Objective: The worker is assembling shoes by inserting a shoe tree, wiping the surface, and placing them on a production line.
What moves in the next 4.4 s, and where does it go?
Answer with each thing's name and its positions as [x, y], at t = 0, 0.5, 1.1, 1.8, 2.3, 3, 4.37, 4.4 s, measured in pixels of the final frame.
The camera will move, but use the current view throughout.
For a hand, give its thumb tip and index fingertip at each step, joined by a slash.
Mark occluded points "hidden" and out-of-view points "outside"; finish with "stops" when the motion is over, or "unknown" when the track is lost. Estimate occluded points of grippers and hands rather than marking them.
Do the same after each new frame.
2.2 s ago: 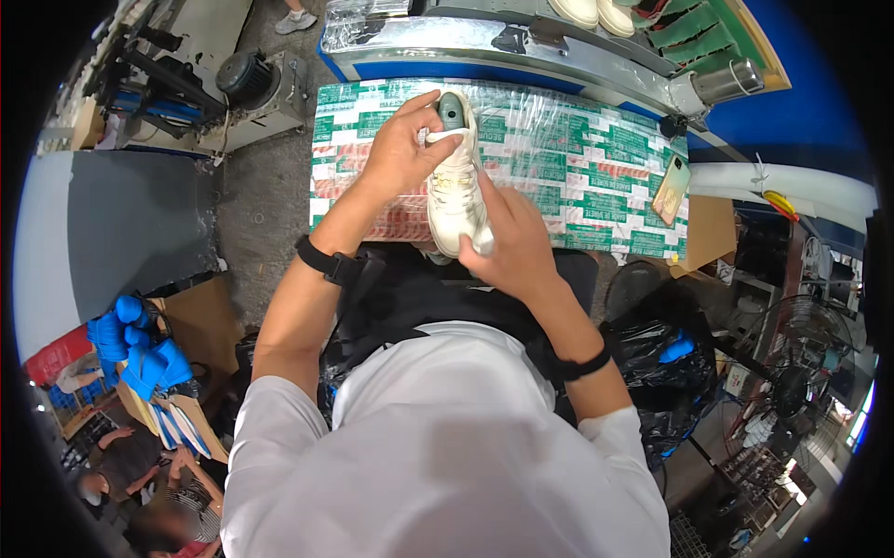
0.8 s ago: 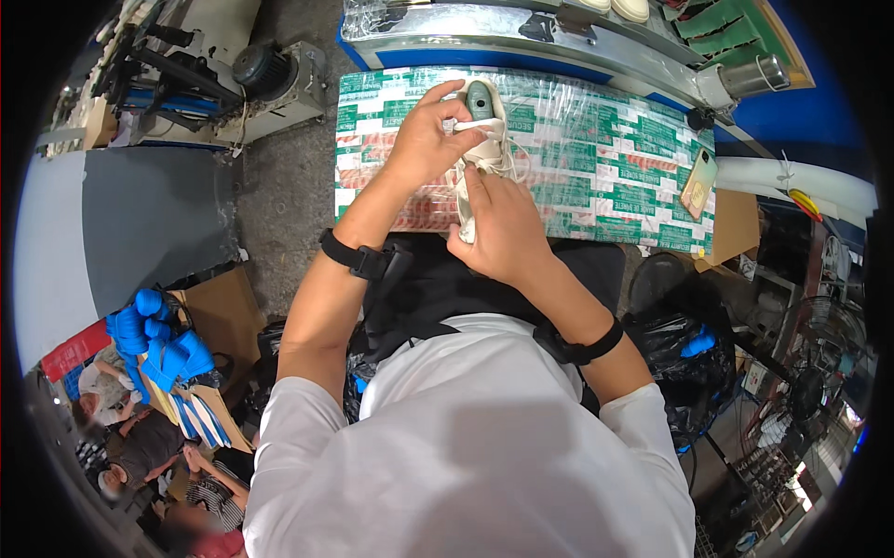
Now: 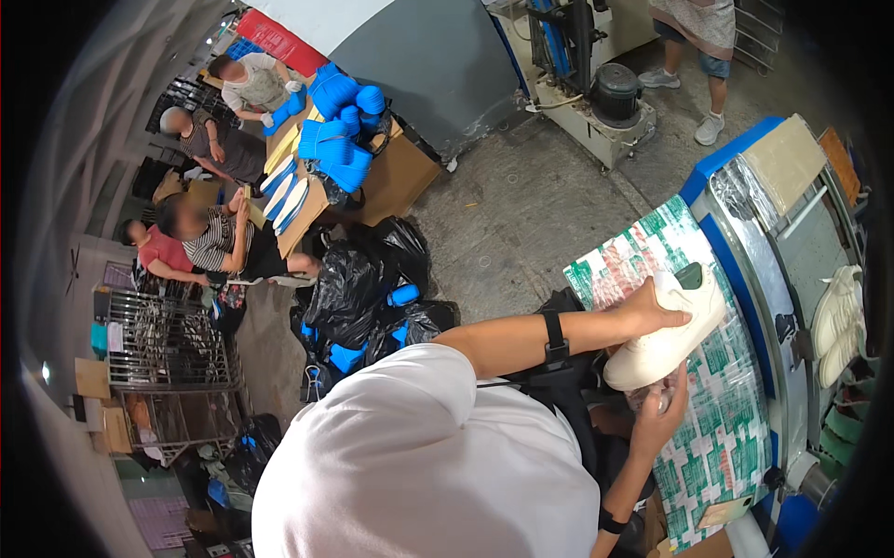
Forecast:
white sneaker with green last: [668, 329] [782, 214] [789, 185] stops
white sneaker with green last: [833, 324] [833, 324] [835, 321] [785, 333] [667, 353] [670, 356] [680, 358] [678, 368]
small white-handled pointed tool: [664, 399] [665, 423] [655, 418] [660, 423] [692, 395] [730, 402] [636, 391] [623, 398]
left hand: [684, 324]/[673, 288] [777, 237]/[795, 200] [827, 329]/[828, 294] [789, 332]/[783, 310] [681, 371]/[691, 291] [685, 313]/[688, 276] [711, 363]/[714, 332] [709, 362]/[712, 332]
right hand: [656, 392]/[687, 370] [664, 413]/[687, 405] [653, 407]/[675, 400] [659, 411]/[680, 402] [690, 392]/[701, 380] [756, 391]/[750, 376] [630, 389]/[652, 350] [619, 393]/[642, 353]

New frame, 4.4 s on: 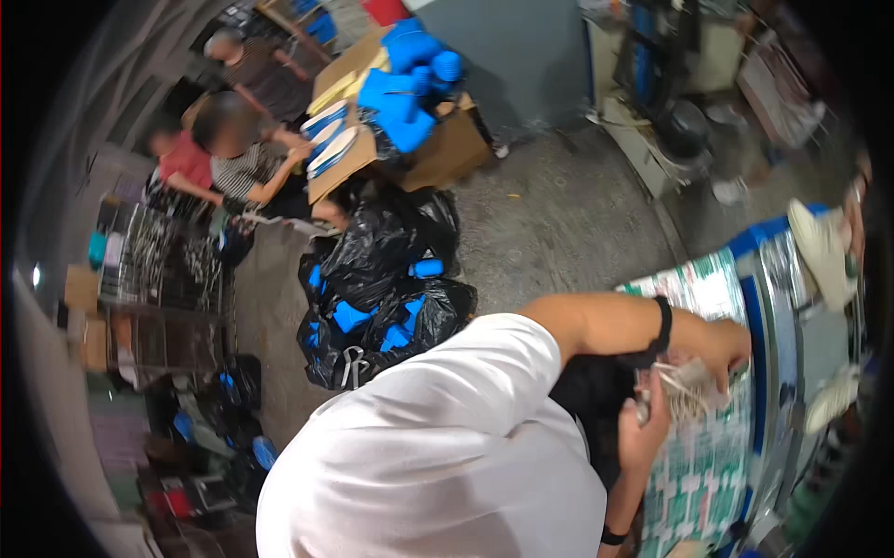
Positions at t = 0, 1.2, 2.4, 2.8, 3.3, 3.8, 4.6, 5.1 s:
white sneaker with green last: [689, 389] [697, 381] [686, 370] [678, 321] [822, 245] [825, 262] stops
white sneaker with green last: [831, 402] [831, 402] [831, 402] [831, 402] [831, 402] [829, 370] [719, 364] [675, 349]
small white-handled pointed tool: [641, 410] [659, 432] [658, 416] [669, 411] [677, 425] [677, 421] [687, 423] [651, 411]
left hand: [716, 388]/[723, 361] [708, 369]/[707, 349] [693, 348]/[697, 325] [688, 314]/[687, 286] [810, 231]/[829, 213] [829, 376]/[826, 353] [701, 364]/[724, 300] [667, 338]/[675, 285]
right hand: [638, 405]/[664, 370] [647, 424]/[694, 408] [659, 407]/[689, 394] [663, 402]/[695, 390] [677, 417]/[699, 414] [675, 415]/[697, 411] [685, 414]/[702, 411] [662, 400]/[667, 387]

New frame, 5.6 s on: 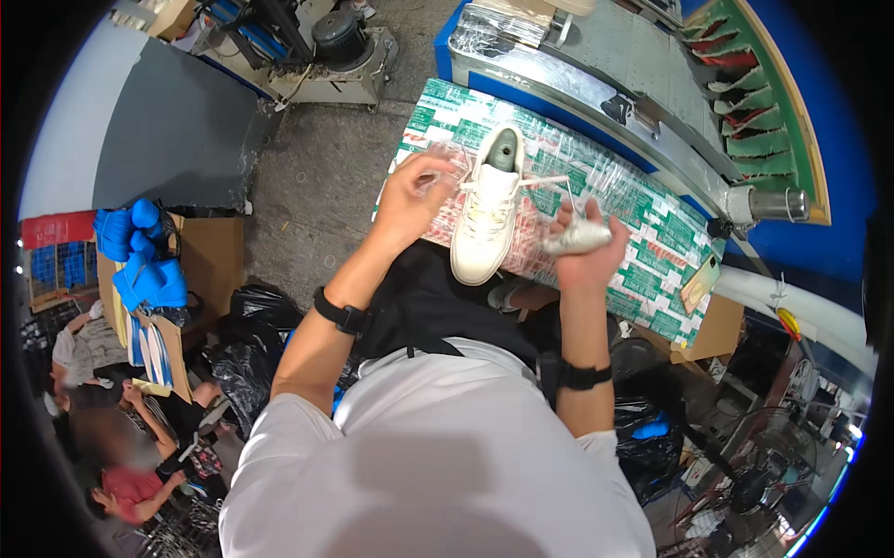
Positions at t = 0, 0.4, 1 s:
small white-handled pointed tool: [577, 237] [614, 227] [474, 255]
left hand: [449, 175]/[450, 164] [498, 180]/[498, 166] [503, 177]/[487, 161]
right hand: [615, 216]/[589, 199] [607, 237]/[620, 194] [452, 271]/[458, 215]

